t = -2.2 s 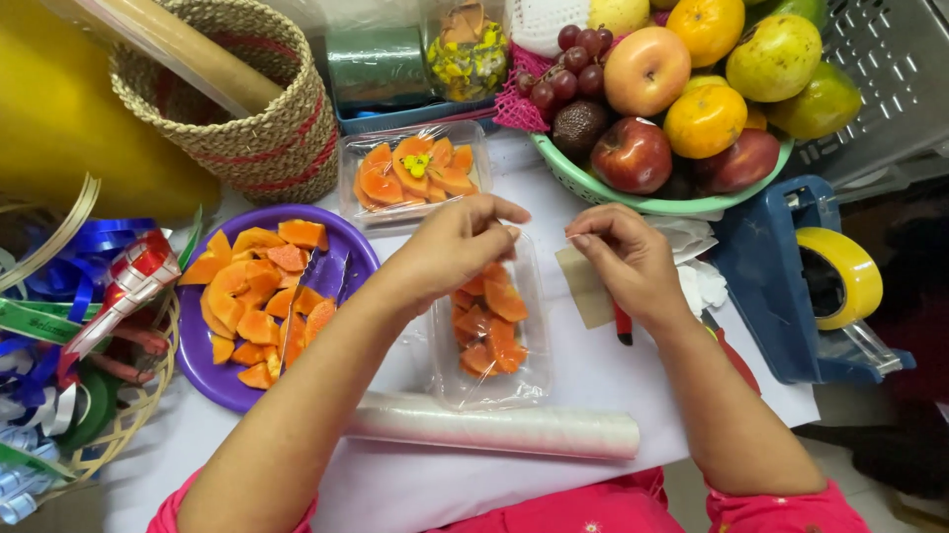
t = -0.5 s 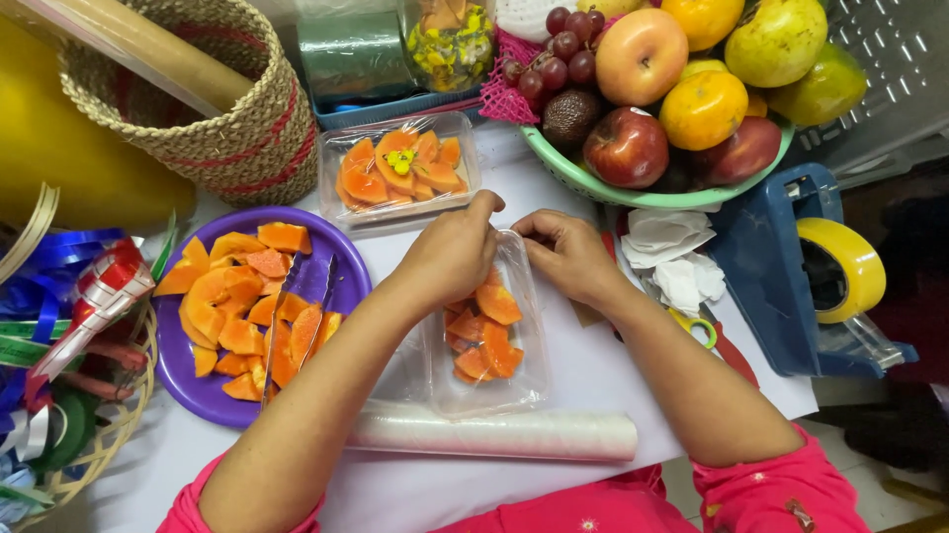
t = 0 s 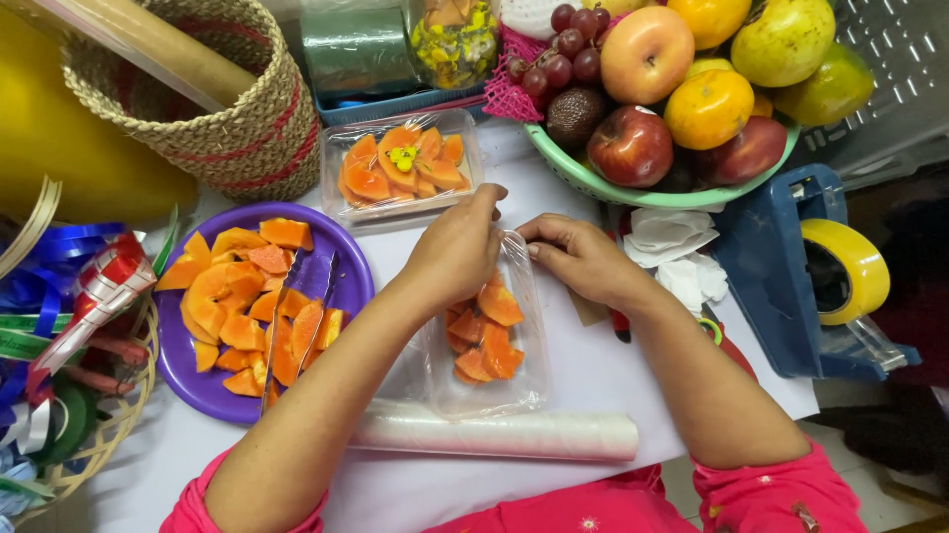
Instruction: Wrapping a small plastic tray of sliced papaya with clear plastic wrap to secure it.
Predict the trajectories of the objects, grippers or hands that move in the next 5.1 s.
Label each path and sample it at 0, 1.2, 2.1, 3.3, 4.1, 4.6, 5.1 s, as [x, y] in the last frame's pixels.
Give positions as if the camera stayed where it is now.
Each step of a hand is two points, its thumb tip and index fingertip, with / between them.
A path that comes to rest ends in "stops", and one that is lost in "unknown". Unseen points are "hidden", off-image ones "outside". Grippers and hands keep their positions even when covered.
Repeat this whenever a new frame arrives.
clear plastic tray of papaya slices: [485, 324] [477, 345] [436, 377] [436, 377] [436, 377] [436, 377] [470, 322]
left hand: [494, 231]/[499, 196] [494, 250]/[499, 199] [434, 463]/[415, 430] [469, 427]/[441, 435] [478, 423]/[459, 410] [500, 391]/[487, 361] [493, 375]/[491, 353]
right hand: [529, 247]/[509, 241] [537, 272]/[528, 244] [548, 347]/[537, 298] [537, 402]/[532, 407] [546, 385]/[535, 380] [538, 394]/[536, 387] [584, 346]/[586, 338]

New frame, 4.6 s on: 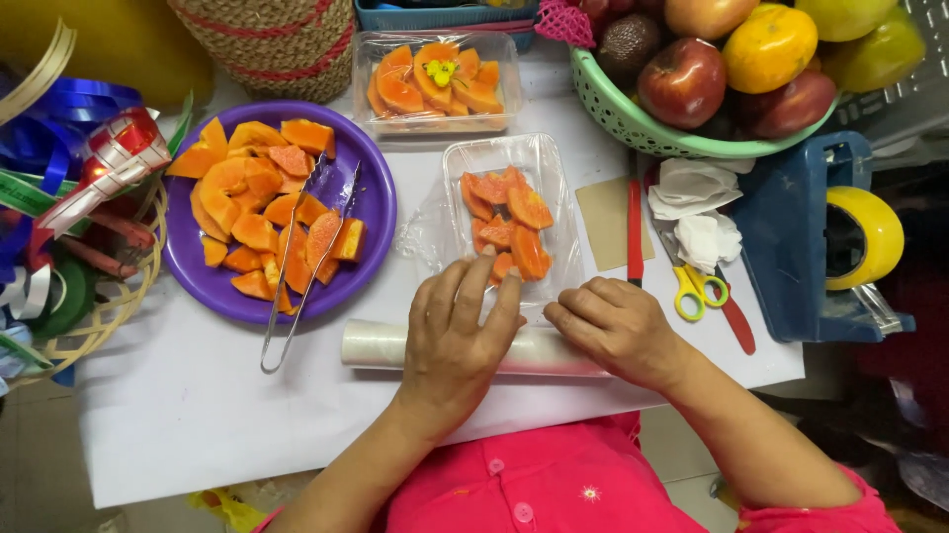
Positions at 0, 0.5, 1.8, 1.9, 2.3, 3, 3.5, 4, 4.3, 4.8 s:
left hand: [524, 305]/[515, 274] [512, 297]/[516, 271] [507, 297]/[510, 267] [507, 297]/[511, 267] [528, 319]/[523, 279] [495, 312]/[455, 232] [480, 323]/[441, 226] [479, 314]/[495, 245] [480, 316]/[508, 257] [495, 301]/[518, 262]
right hand: [557, 317]/[552, 313] [601, 282]/[604, 275] [568, 299]/[571, 297] [569, 298]/[571, 298] [569, 299]/[571, 300] [576, 298]/[572, 268] [576, 304]/[574, 271] [579, 303]/[581, 290] [579, 293]/[592, 278] [556, 304]/[571, 285]

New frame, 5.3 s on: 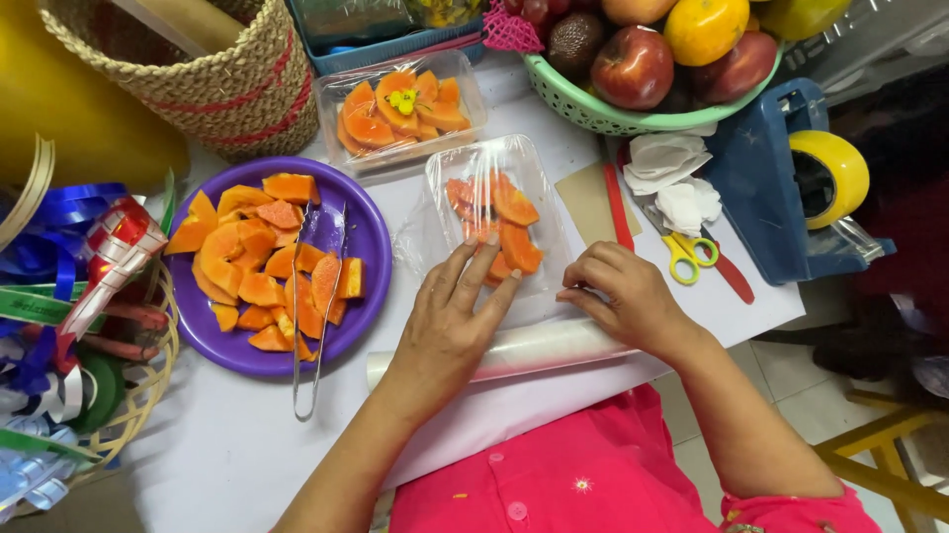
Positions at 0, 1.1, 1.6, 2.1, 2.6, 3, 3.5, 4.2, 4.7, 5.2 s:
strip of clear adhesive tape: hidden hidden hidden hidden [850, 235] [870, 228] [868, 248] [862, 249] [866, 248] [870, 252]
left hand: [498, 303]/[515, 277] [538, 284]/[541, 284] [521, 272]/[531, 271] [516, 277]/[535, 270] [522, 281]/[534, 277] [522, 278]/[534, 277] [522, 281]/[537, 278] [520, 284]/[535, 279] stops
right hand: [557, 289]/[563, 284] [568, 285]/[568, 276] [833, 230]/[844, 227] [891, 256]/[887, 249] [863, 235]/[856, 241] [887, 235]/[886, 237] [879, 260]/[908, 236] [862, 261]/[867, 262] [862, 265]/[869, 267] [870, 259]/[872, 265]

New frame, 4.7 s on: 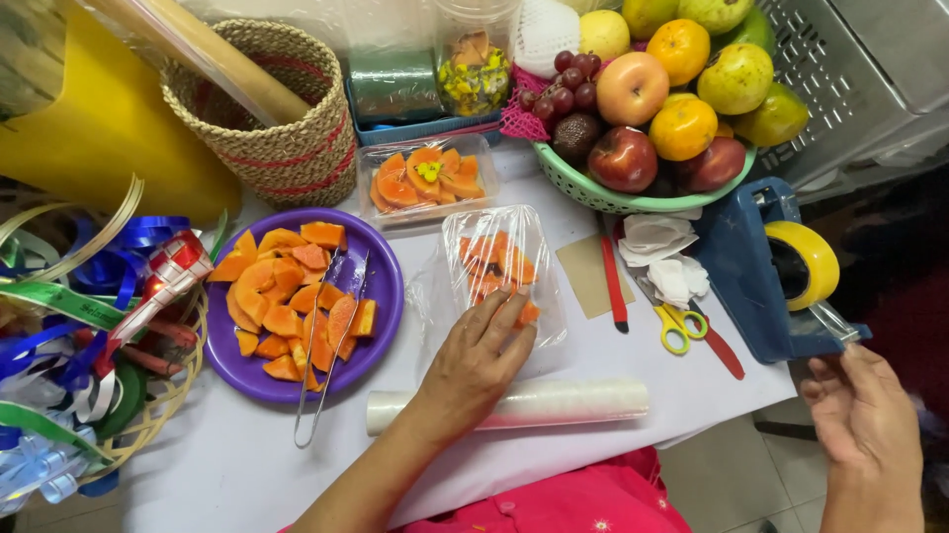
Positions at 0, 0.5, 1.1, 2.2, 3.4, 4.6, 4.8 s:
strip of clear adhesive tape: [842, 333] [846, 337] [779, 355] [554, 354] [555, 336] [567, 344] [546, 352]
left hand: [510, 333]/[526, 328] [505, 332]/[523, 330] [507, 331]/[524, 328] [524, 330]/[529, 329] [525, 328]/[534, 327] [540, 347]/[543, 325] [543, 357]/[545, 342]
right hand: [840, 349]/[847, 352] [846, 343]/[849, 349] [790, 353]/[793, 354] [578, 374]/[557, 354] [556, 338]/[565, 319] [581, 364]/[575, 333] [564, 384]/[552, 351]

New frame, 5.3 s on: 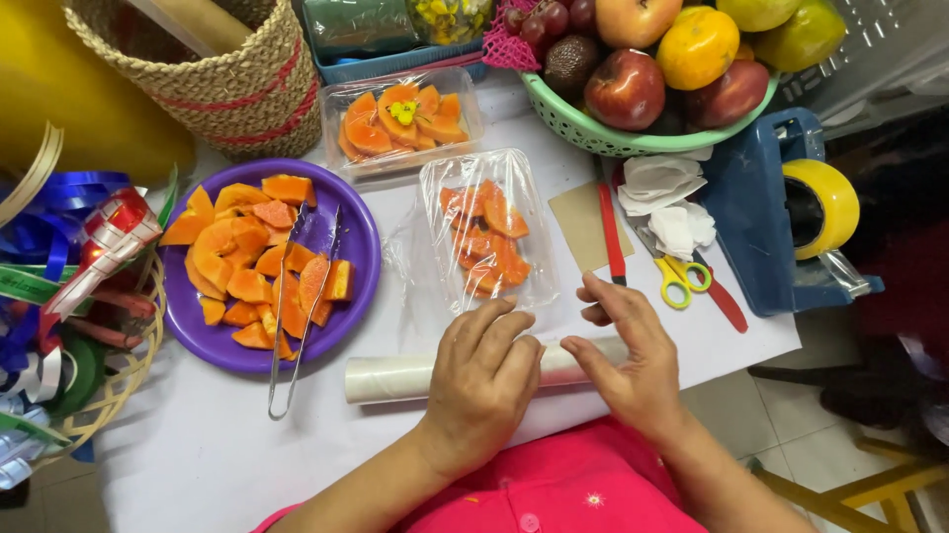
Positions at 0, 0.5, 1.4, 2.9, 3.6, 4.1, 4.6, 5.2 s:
left hand: [536, 341]/[528, 352] [542, 363]/[546, 345] [522, 293]/[509, 302] [515, 296]/[510, 317] stops
right hand: [565, 340]/[589, 277] [577, 348]/[571, 349] [568, 319]/[556, 316] [584, 304]/[551, 294] [579, 314]/[547, 292] [576, 313]/[544, 291] [586, 311]/[565, 305] [577, 305]/[554, 294]

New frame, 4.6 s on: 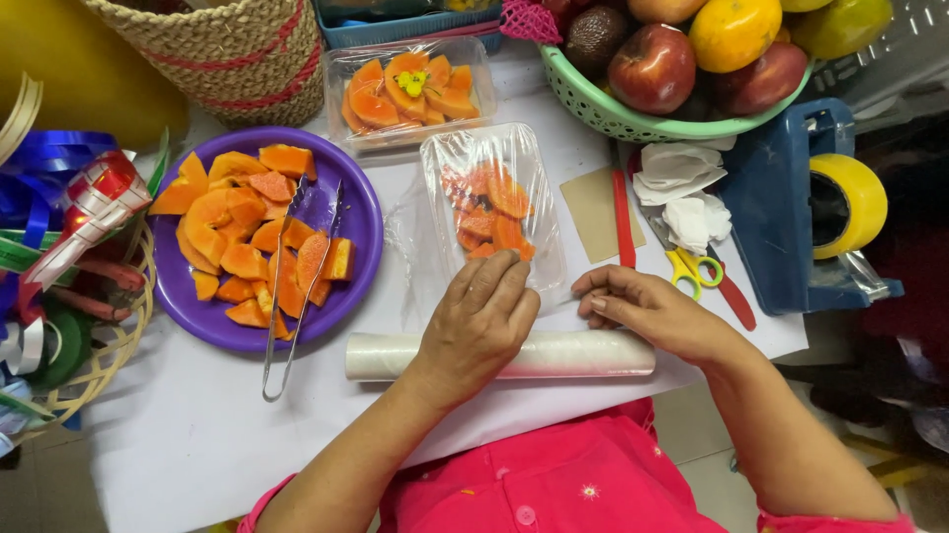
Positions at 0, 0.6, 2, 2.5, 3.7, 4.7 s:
left hand: [524, 282]/[520, 304] [525, 282]/[518, 303] [525, 284]/[520, 304] [528, 286]/[521, 301] [526, 292]/[521, 304] [565, 271]/[569, 270]
right hand: [596, 303]/[573, 295] [587, 296]/[563, 284] [553, 290]/[558, 276] [545, 286]/[555, 272] [554, 278]/[554, 265] [560, 261]/[547, 254]

